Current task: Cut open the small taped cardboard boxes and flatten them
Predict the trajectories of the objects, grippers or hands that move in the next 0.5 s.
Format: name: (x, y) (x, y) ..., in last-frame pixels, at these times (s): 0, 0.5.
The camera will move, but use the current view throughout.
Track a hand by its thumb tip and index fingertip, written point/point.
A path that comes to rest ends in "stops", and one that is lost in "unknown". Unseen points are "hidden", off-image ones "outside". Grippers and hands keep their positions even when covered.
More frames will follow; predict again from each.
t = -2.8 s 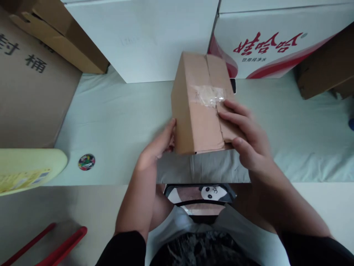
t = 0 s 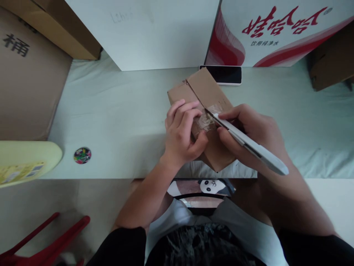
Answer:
white utility knife: (249, 143) (255, 148)
right hand: (219, 131)/(218, 123) (225, 135)/(225, 131)

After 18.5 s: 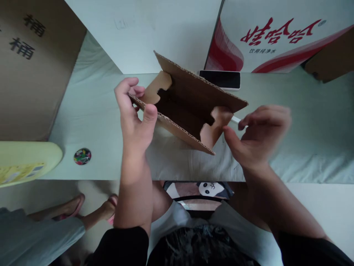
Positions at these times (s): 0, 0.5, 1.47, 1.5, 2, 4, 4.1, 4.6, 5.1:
small brown cardboard box: (186, 105) (185, 111) (181, 102) (179, 98) (213, 106) (208, 121) stops
white utility knife: (238, 120) (238, 120) (238, 120) (238, 120) hidden hidden (264, 147) (256, 148) (251, 149)
left hand: (151, 111)/(136, 81) (169, 109)/(158, 83) unknown
right hand: (220, 128)/(240, 116) (213, 138)/(208, 123) (219, 148)/(227, 103) (220, 150)/(229, 101) (236, 134)/(226, 108) unknown

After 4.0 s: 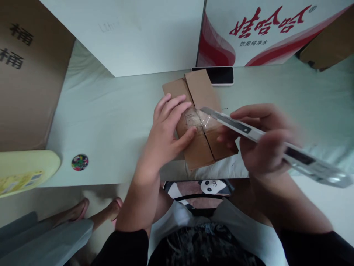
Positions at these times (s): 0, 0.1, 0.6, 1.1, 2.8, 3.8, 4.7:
small brown cardboard box: (199, 120) (198, 120) (198, 120) (198, 121) (192, 116) (174, 109) (181, 106)
white utility knife: hidden (253, 144) (246, 145) (241, 146) (261, 105) (232, 117) (232, 117)
left hand: (196, 128)/(193, 106) (195, 128)/(193, 106) (196, 128)/(194, 107) (197, 129)/(193, 107) (182, 125)/(175, 102) (162, 114)/(155, 100) (157, 110)/(147, 98)

